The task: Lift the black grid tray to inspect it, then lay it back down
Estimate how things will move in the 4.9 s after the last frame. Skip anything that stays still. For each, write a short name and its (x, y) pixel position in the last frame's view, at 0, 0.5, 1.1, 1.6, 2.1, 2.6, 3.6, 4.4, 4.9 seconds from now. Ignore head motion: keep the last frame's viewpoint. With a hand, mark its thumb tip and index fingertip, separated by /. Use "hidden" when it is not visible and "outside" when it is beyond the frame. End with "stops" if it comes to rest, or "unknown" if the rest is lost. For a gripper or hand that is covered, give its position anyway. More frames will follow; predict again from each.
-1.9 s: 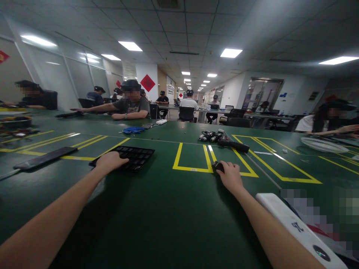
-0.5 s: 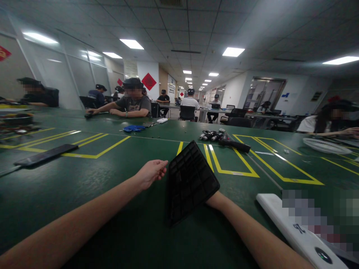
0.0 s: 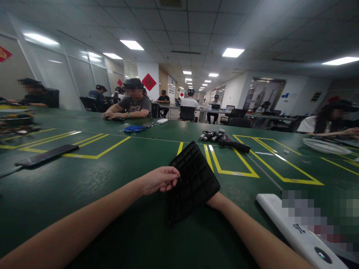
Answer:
black grid tray: (192, 182) (191, 182) (190, 182) (191, 181) (162, 148) (144, 152) (113, 158) (113, 158) (116, 156)
small black device with white label: hidden hidden hidden hidden (202, 167) (226, 168) stops
small screw: (179, 178) hidden hidden hidden hidden hidden (166, 167) hidden hidden
left hand: (179, 178)/(178, 177) (180, 176)/(175, 183) (181, 172)/(176, 181) (179, 175)/(177, 171) (158, 154)/(151, 157) unknown
right hand: (190, 186)/(190, 170) (189, 185)/(190, 170) (190, 185)/(189, 169) (189, 183)/(189, 168) (202, 172)/(200, 162) (223, 169)/(227, 164) (219, 168)/(221, 162) (224, 170)/(226, 168) (224, 170)/(227, 167)

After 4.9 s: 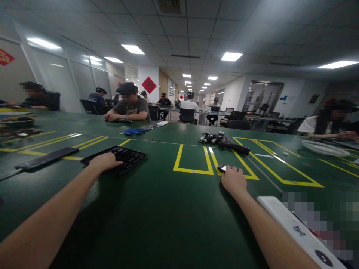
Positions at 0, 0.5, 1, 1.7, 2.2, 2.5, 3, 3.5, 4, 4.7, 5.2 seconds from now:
black grid tray: (118, 159) (149, 167) (191, 178) (192, 182) (192, 183) (192, 183) (189, 185) (190, 184) (191, 184) (125, 159) (127, 160)
small black device with white label: (225, 170) (218, 168) hidden hidden hidden hidden hidden hidden hidden (224, 170) (226, 171)
right hand: (224, 172)/(226, 170) (216, 171)/(217, 164) (193, 185)/(189, 174) (190, 183)/(188, 171) (192, 183)/(189, 170) (191, 182)/(188, 173) (190, 185)/(189, 171) (190, 184)/(189, 171) (190, 186)/(187, 172) (222, 171)/(225, 165) (177, 195)/(178, 181)

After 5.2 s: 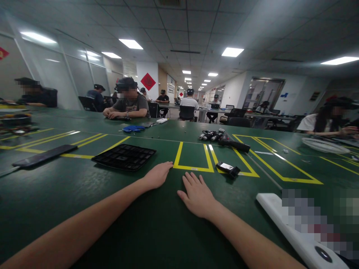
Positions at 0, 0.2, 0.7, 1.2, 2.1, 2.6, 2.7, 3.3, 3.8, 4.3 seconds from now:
black grid tray: (125, 156) (125, 156) (125, 156) (125, 156) (192, 170) (194, 179) stops
left hand: (170, 171)/(175, 167) (178, 178)/(181, 167) (176, 170)/(173, 165) (138, 144)/(139, 146) (184, 170)/(181, 168) (185, 180)/(183, 172) (180, 171)/(180, 168) (179, 173)/(181, 174) (181, 177)/(184, 175) (181, 173)/(181, 173)
right hand: (177, 193)/(178, 179) (194, 174)/(194, 166) (222, 169)/(225, 167) (222, 169)/(225, 166) (195, 179)/(192, 168) (192, 185)/(190, 168) (192, 182)/(190, 166) stops

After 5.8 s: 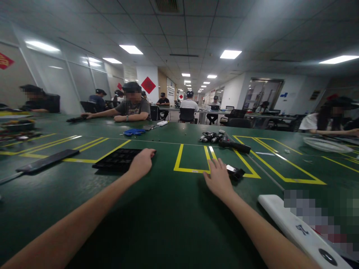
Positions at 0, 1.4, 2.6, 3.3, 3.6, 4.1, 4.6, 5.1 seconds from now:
black grid tray: (121, 159) (121, 159) (199, 183) stops
right hand: (205, 173)/(209, 161) (227, 171)/(231, 169) unknown

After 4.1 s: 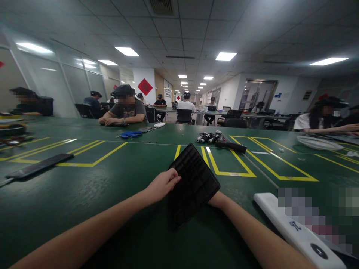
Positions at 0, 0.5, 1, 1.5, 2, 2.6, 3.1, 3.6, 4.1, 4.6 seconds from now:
black grid tray: (192, 184) (191, 185) (192, 185) (191, 185) (124, 160) (119, 163) (119, 163) (119, 163) (119, 163) (146, 172)
left hand: (179, 177)/(177, 182) (180, 179)/(179, 182) (175, 173)/(173, 175) (181, 187)/(176, 180) (131, 159)/(119, 165) (166, 177)/(175, 171) (188, 216)/(195, 199) (172, 178)/(168, 176) (134, 149)/(133, 154) unknown
right hand: (190, 190)/(185, 178) (189, 190)/(185, 176) (189, 190)/(185, 175) (188, 189)/(184, 177) (214, 171)/(216, 164) (179, 190)/(184, 174) (211, 169)/(212, 161) (215, 170)/(218, 169) (215, 170)/(218, 169) (211, 169)/(213, 166)

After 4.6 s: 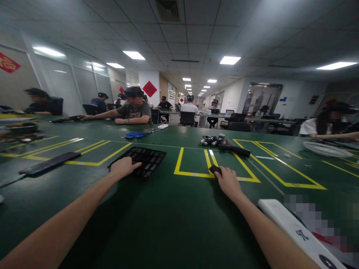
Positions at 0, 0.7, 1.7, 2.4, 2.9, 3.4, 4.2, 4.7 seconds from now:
black grid tray: (153, 172) (195, 188) (193, 187) (193, 186) (193, 186) (193, 187) (178, 164) hidden
small black device with white label: (217, 170) hidden hidden hidden hidden hidden (196, 172) (224, 173)

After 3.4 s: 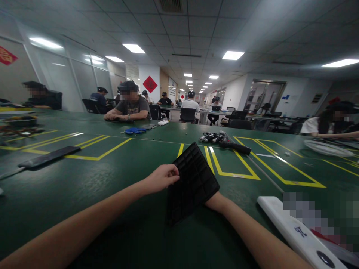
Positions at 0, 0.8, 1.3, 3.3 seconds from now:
black grid tray: (192, 183) (177, 160) hidden (123, 158)
small black device with white label: hidden (197, 168) (224, 169) (224, 169)
left hand: (179, 178)/(177, 177) (167, 163)/(162, 161) unknown
right hand: (190, 186)/(188, 170) (201, 173)/(198, 166) (222, 168)/(227, 167) (223, 170)/(227, 170)

